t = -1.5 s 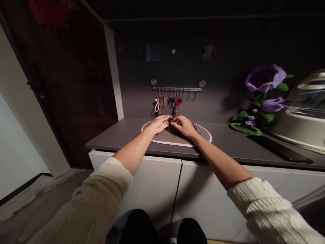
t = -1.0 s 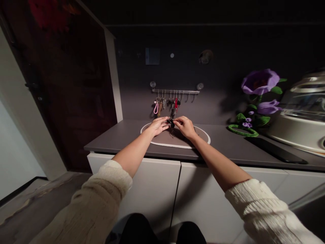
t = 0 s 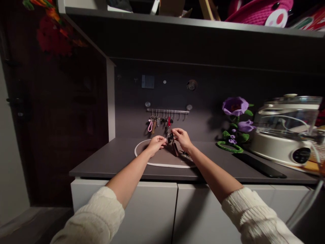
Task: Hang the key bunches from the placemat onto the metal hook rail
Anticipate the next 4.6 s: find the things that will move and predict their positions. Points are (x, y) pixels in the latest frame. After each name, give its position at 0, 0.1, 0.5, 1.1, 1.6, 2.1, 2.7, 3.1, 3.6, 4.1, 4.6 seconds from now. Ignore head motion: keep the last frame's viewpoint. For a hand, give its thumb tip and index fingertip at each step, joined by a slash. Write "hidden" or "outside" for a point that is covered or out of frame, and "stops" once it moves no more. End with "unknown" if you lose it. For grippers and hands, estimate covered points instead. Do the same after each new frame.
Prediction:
keys with dark leather strap: (173, 142) (173, 140) (175, 130) (176, 124) (176, 126) stops
keys with round black fob: (185, 155) (185, 155) (185, 155) (185, 155) (185, 155) (185, 155) (185, 155) (185, 155) (185, 155) (186, 154) (181, 149)
left hand: (166, 139)/(165, 140) (167, 140)/(166, 141) (165, 143)/(166, 146) (166, 145)/(166, 148) (166, 145)/(165, 148) (166, 145)/(166, 148) (167, 146)/(166, 148) (166, 148)/(166, 149) (185, 150)/(183, 151) (185, 153)/(183, 153) (180, 144)/(179, 146)
right hand: (173, 129)/(172, 131) (173, 128)/(172, 130) (175, 118)/(175, 121) (177, 113)/(177, 115) (176, 116)/(176, 117) (176, 119)/(176, 119) (179, 127)/(178, 125) (185, 140)/(184, 140) (185, 146)/(185, 148) stops

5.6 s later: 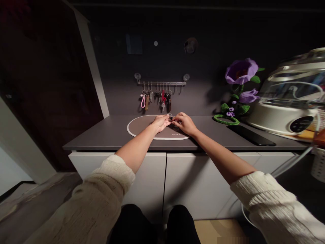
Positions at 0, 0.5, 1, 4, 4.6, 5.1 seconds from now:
keys with round black fob: (171, 119) (172, 119) (173, 120) (176, 100) stops
left hand: (169, 115)/(169, 115) (170, 116)/(170, 115) (170, 114)/(169, 115) (167, 119)/(166, 121) (167, 119)/(167, 120) (169, 121)/(169, 122)
right hand: (173, 122)/(171, 121) (173, 122)/(171, 122) (176, 118)/(175, 118) (177, 96)/(178, 95) (182, 116)/(182, 116) (180, 119)/(180, 119)

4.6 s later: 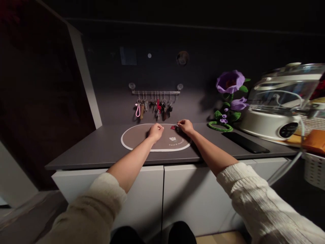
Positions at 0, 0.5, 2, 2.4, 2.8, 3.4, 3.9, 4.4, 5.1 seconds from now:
keys with square red tag: (174, 128) (173, 127) (166, 128) (164, 129) (165, 128) (172, 121) (178, 107) (177, 103) (176, 105)
right hand: (177, 124)/(177, 124) (175, 127)/(175, 127) (167, 123)/(167, 126) (166, 125)/(167, 126) (166, 124)/(168, 125) (173, 116)/(174, 118) (180, 103)/(180, 104) (180, 99)/(179, 100) (179, 102)/(178, 102)

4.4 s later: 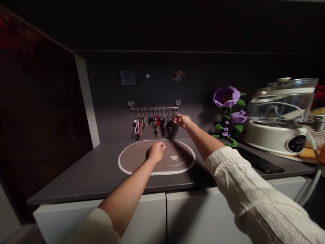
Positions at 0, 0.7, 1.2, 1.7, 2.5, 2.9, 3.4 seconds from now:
left hand: (165, 147)/(166, 148) (164, 147)/(166, 148) (164, 142)/(164, 141) (150, 151)/(138, 125) (143, 158)/(129, 139) (141, 130)/(130, 120) (148, 118)/(146, 120)
right hand: (178, 114)/(177, 115) (177, 116)/(177, 117) (177, 124)/(178, 123) (163, 140)/(174, 122) (164, 156)/(168, 136) (170, 126)/(179, 117) (170, 114)/(170, 119)

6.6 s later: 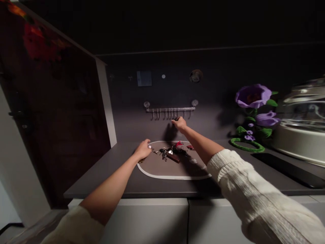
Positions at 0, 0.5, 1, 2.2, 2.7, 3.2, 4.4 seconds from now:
keys with small black fob: (175, 123) (172, 120) (179, 142) hidden hidden hidden hidden
left hand: (151, 149)/(151, 142) (152, 148)/(154, 143) (161, 143)/(157, 142) (148, 135)/(152, 153) (149, 138)/(150, 139) (149, 144)/(149, 145) (148, 140)/(150, 142)
right hand: (172, 122)/(175, 120) (170, 119)/(171, 118) (175, 139)/(177, 138) (188, 134)/(189, 151) (159, 140)/(161, 140) (156, 147)/(155, 147) (154, 146)/(154, 146)

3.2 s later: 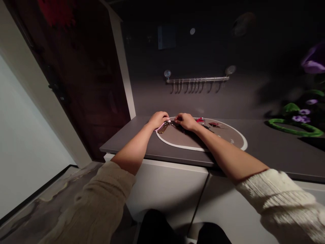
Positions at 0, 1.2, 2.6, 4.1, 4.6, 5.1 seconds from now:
keys with pink loop strap: (161, 126) (165, 123) (169, 121) (169, 95) (168, 99) (170, 100)
left hand: (169, 119)/(169, 120) (169, 114)/(170, 116) (169, 112)/(170, 113) (164, 110)/(166, 112) stops
right hand: (176, 122)/(175, 121) (174, 121)/(174, 121) (177, 110)/(177, 111) (176, 88)/(177, 87) (176, 91)/(176, 91) (176, 95)/(176, 93)

